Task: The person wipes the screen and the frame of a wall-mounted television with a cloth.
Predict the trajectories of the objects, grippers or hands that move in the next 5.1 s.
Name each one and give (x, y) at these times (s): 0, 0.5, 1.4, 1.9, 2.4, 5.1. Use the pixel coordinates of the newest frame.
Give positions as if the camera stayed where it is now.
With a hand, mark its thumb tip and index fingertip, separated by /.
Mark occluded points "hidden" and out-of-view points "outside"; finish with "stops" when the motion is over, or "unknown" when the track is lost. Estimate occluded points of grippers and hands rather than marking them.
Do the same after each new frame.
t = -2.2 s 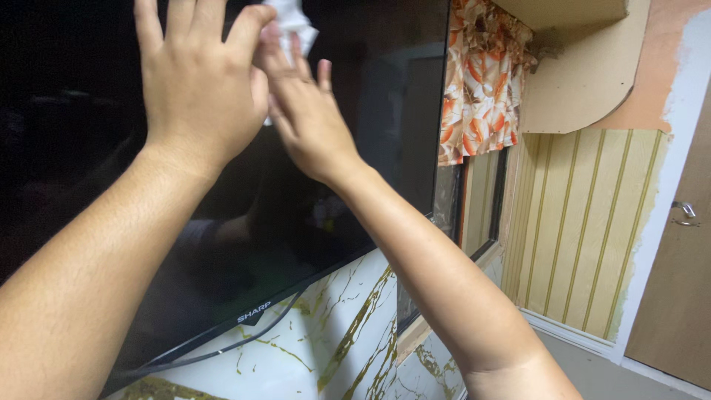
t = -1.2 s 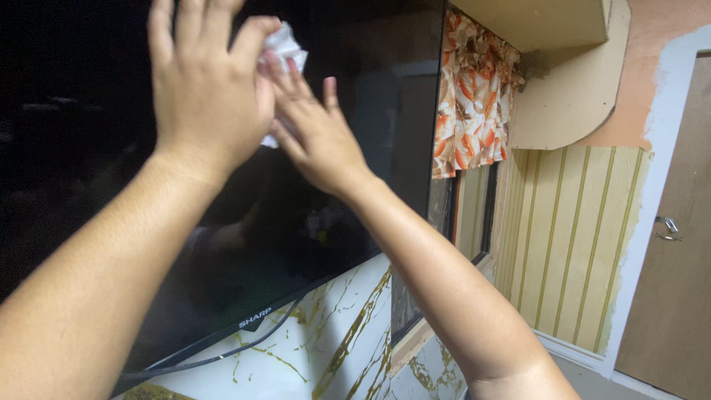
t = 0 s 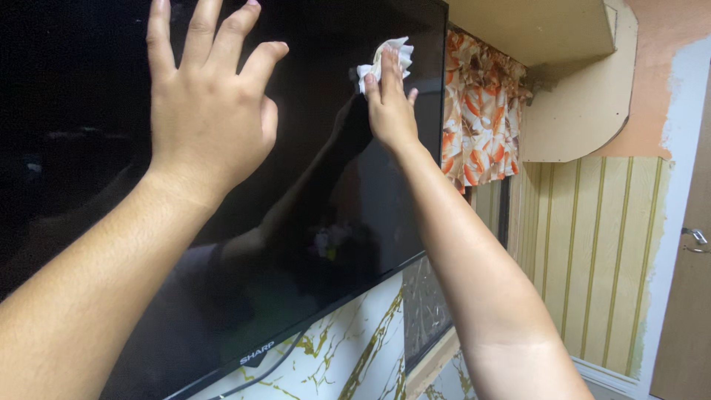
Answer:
white cloth: (386, 63) (312, 27) (372, 15) (285, 1) (319, 9) (390, 84)
left hand: (244, 100)/(263, 63) (263, 46)/(281, 22) (264, 7)/(256, 10) outside/(252, 15) outside/(248, 30) (335, 61)/(326, 70)
right hand: (366, 74)/(387, 44) (301, 66)/(309, 15) (365, 25)/outside (298, 2)/outside (329, 1)/outside (379, 116)/(387, 81)

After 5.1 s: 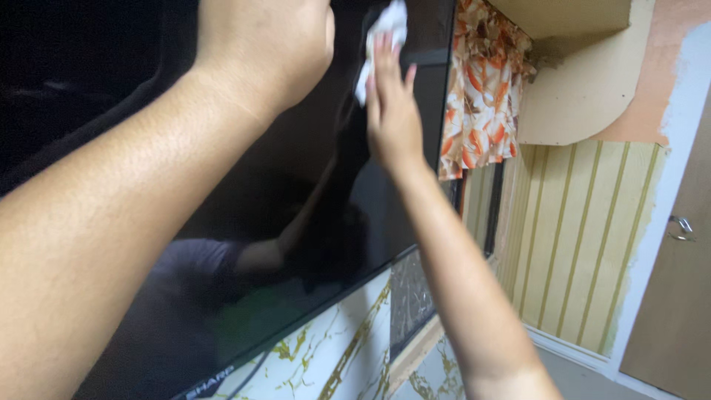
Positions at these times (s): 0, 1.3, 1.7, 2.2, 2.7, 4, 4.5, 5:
white cloth: (383, 42) (378, 252) (362, 263) (361, 268) (345, 269) (351, 287) (422, 253) (393, 268)
left hand: (318, 4)/(307, 15) (359, 293)/(378, 269) (368, 322)/(380, 293) (324, 368)/(337, 338) (319, 361)/(334, 331) (359, 349)/(369, 317) (367, 344)/(378, 314) (374, 343)/(385, 314)
right hand: (370, 81)/(380, 39) (370, 285)/(369, 273) (351, 304)/(350, 282) (349, 288)/(352, 271) (334, 297)/(338, 275) (333, 337)/(332, 310) (415, 266)/(415, 251) (386, 289)/(386, 274)

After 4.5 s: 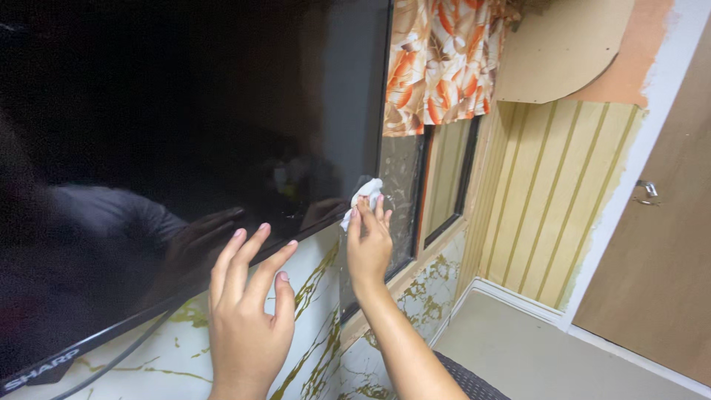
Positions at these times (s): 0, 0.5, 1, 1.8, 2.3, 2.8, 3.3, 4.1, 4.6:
white cloth: (364, 198) (330, 212) (364, 198) (377, 182) (369, 185) (303, 204) (281, 200) (324, 179) (325, 118)
left hand: (281, 277)/(292, 249) (290, 277)/(303, 249) (290, 276)/(303, 249) (294, 275)/(307, 249) (297, 277)/(310, 251) (298, 282)/(310, 257) (281, 291)/(294, 263) (283, 291)/(297, 262) (275, 291)/(293, 268)
right hand: (356, 211)/(359, 197) (323, 233)/(324, 218) (354, 213)/(357, 200) (370, 194)/(375, 178) (360, 199)/(362, 184) (306, 237)/(298, 213) (277, 232)/(276, 209) (321, 203)/(317, 191) (323, 147)/(316, 123)

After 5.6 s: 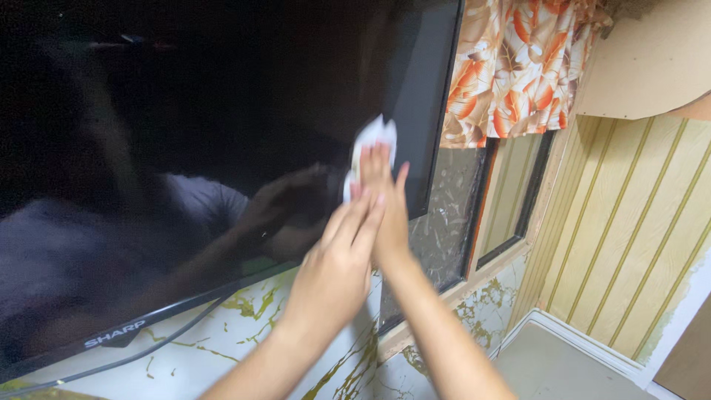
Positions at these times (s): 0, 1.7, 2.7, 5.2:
white cloth: (372, 149) outside outside (417, 39)
left hand: (359, 250)/(378, 197) outside outside (383, 106)/(411, 67)
right hand: (353, 187)/(367, 150) (367, 313)/(376, 275) (396, 317)/(394, 292) (419, 300)/(417, 277)

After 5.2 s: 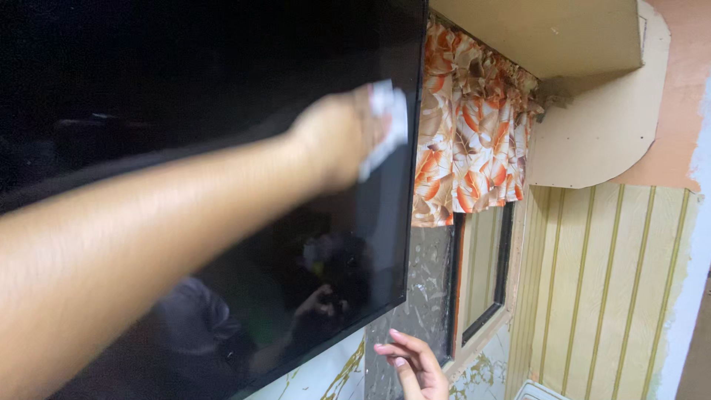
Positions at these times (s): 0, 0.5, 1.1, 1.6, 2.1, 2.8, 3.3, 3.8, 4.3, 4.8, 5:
white cloth: (386, 124) (378, 82) (381, 56) (375, 229) (384, 286) (373, 302) (402, 286) (384, 292) (400, 206) (397, 170) (393, 248)
left hand: (359, 178)/(381, 145) (349, 104)/(376, 85) (348, 90)/(381, 61) (349, 263)/(376, 232) (361, 323)/(377, 300) (362, 326)/(369, 293) (357, 349)/(363, 335) (350, 360)/(357, 347) (335, 375)/(345, 361) stops
right hand: (400, 359)/(396, 335) (402, 360)/(399, 335) (430, 366)/(428, 340) (415, 371)/(410, 343) (412, 356)/(402, 331) (351, 317)/(359, 297) (401, 293)/(398, 282) (372, 302)/(377, 297) (396, 215)/(397, 208) (399, 189)/(395, 175) (389, 265)/(386, 256)

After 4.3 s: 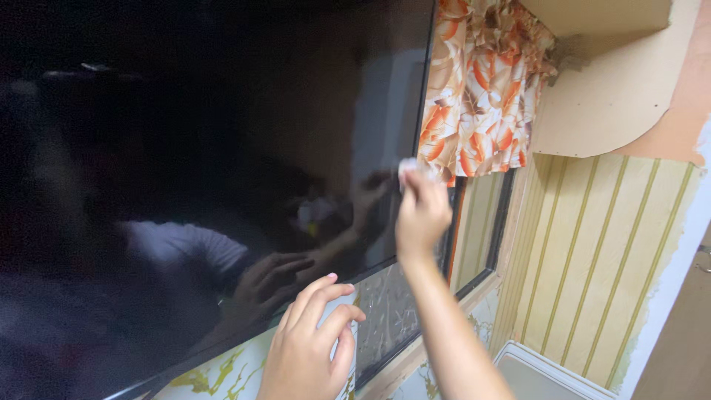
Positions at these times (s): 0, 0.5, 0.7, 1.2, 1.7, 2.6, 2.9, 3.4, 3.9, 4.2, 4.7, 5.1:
white cloth: (414, 172) (413, 133) (405, 215) (406, 142) (403, 119) (396, 98) (370, 226) (401, 164) (413, 45) (394, 174) (387, 143) outside
left hand: (345, 332)/(355, 320) (346, 332)/(357, 319) (347, 329)/(357, 316) (344, 329)/(353, 320) (346, 326)/(357, 307) (354, 311)/(366, 292) (355, 310)/(363, 290) (354, 312)/(366, 293) (350, 307)/(363, 289) (350, 309)/(361, 291) (335, 300)/(346, 283) (314, 277)/(325, 258)
right hand: (410, 181)/(411, 174) (414, 153)/(412, 139) (401, 231)/(398, 222) (404, 164)/(401, 156) (398, 144)/(394, 127) (381, 123)/(383, 99) (363, 252)/(358, 238) (394, 185)/(392, 172) (401, 71)/(398, 54) (392, 196)/(384, 183) (381, 163)/(375, 154) outside

